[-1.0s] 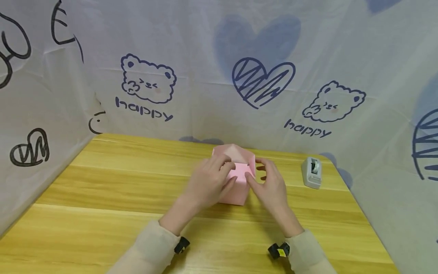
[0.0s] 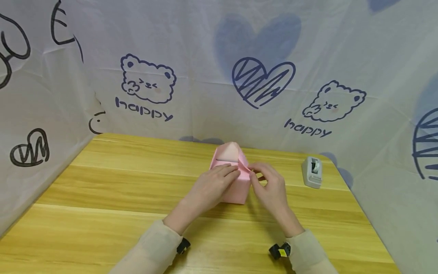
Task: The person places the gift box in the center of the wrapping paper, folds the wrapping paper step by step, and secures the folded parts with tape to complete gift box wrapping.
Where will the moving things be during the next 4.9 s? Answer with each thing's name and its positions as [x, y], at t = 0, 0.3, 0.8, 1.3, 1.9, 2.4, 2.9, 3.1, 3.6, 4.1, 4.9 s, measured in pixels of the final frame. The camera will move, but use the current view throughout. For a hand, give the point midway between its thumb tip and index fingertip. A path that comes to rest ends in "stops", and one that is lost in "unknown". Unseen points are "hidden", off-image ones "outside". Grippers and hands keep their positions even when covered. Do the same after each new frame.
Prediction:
right hand: [246, 168] [244, 171] [242, 173] [246, 175] [246, 175] [248, 172] [244, 159] [242, 160] [240, 156] [238, 154] [234, 149]

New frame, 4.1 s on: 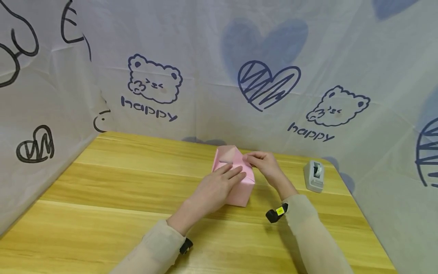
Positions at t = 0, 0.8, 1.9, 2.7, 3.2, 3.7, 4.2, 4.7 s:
left hand: [236, 176] [236, 177] [236, 177] [237, 177] [237, 177] [238, 176] [217, 157] [221, 166]
right hand: [241, 156] [237, 151] [234, 146] [241, 146] [250, 165] [247, 175] stops

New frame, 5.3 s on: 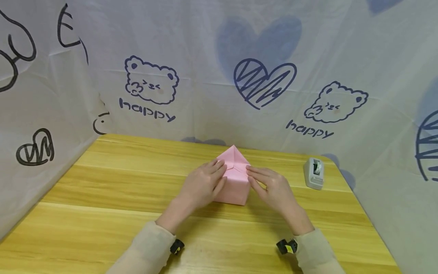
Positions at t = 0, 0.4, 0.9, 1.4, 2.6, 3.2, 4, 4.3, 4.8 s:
left hand: [225, 170] [225, 173] [225, 173] [216, 171] [216, 156] [220, 158] [226, 155] [229, 153] [233, 151]
right hand: [244, 173] [240, 171] [229, 172] stops

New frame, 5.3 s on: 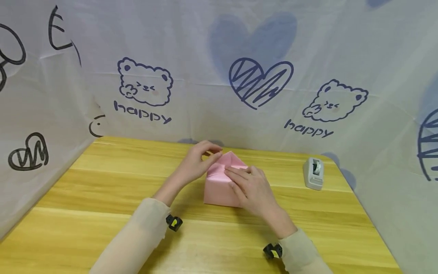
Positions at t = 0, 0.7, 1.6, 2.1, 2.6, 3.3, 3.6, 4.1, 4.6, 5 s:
left hand: [221, 153] [216, 166] [219, 173] [220, 176] stops
right hand: [226, 175] [231, 176] [228, 177] [228, 178] [230, 179] [259, 164] [297, 159] [316, 174] [313, 175] [312, 175]

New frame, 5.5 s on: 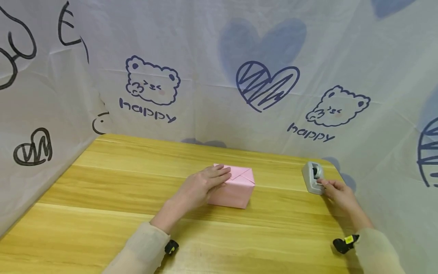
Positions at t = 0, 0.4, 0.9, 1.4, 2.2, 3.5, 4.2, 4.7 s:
piece of clear tape: hidden hidden [319, 184] [318, 190] [319, 194] [271, 184] [237, 182] [236, 181]
right hand: [314, 180] [313, 183] [316, 186] [313, 189] [312, 194] [268, 181] [237, 182] [236, 185]

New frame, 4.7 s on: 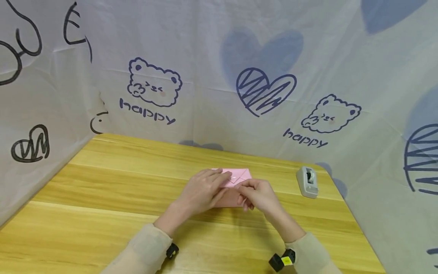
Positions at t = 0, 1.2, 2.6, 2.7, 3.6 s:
gift box in pink wrapping paper: [230, 188] [230, 188] [230, 187] [230, 188] [230, 178]
left hand: [228, 180] [227, 182] [225, 176] [223, 172] [214, 167]
right hand: [235, 187] [235, 187] [236, 174] [239, 170] [241, 171]

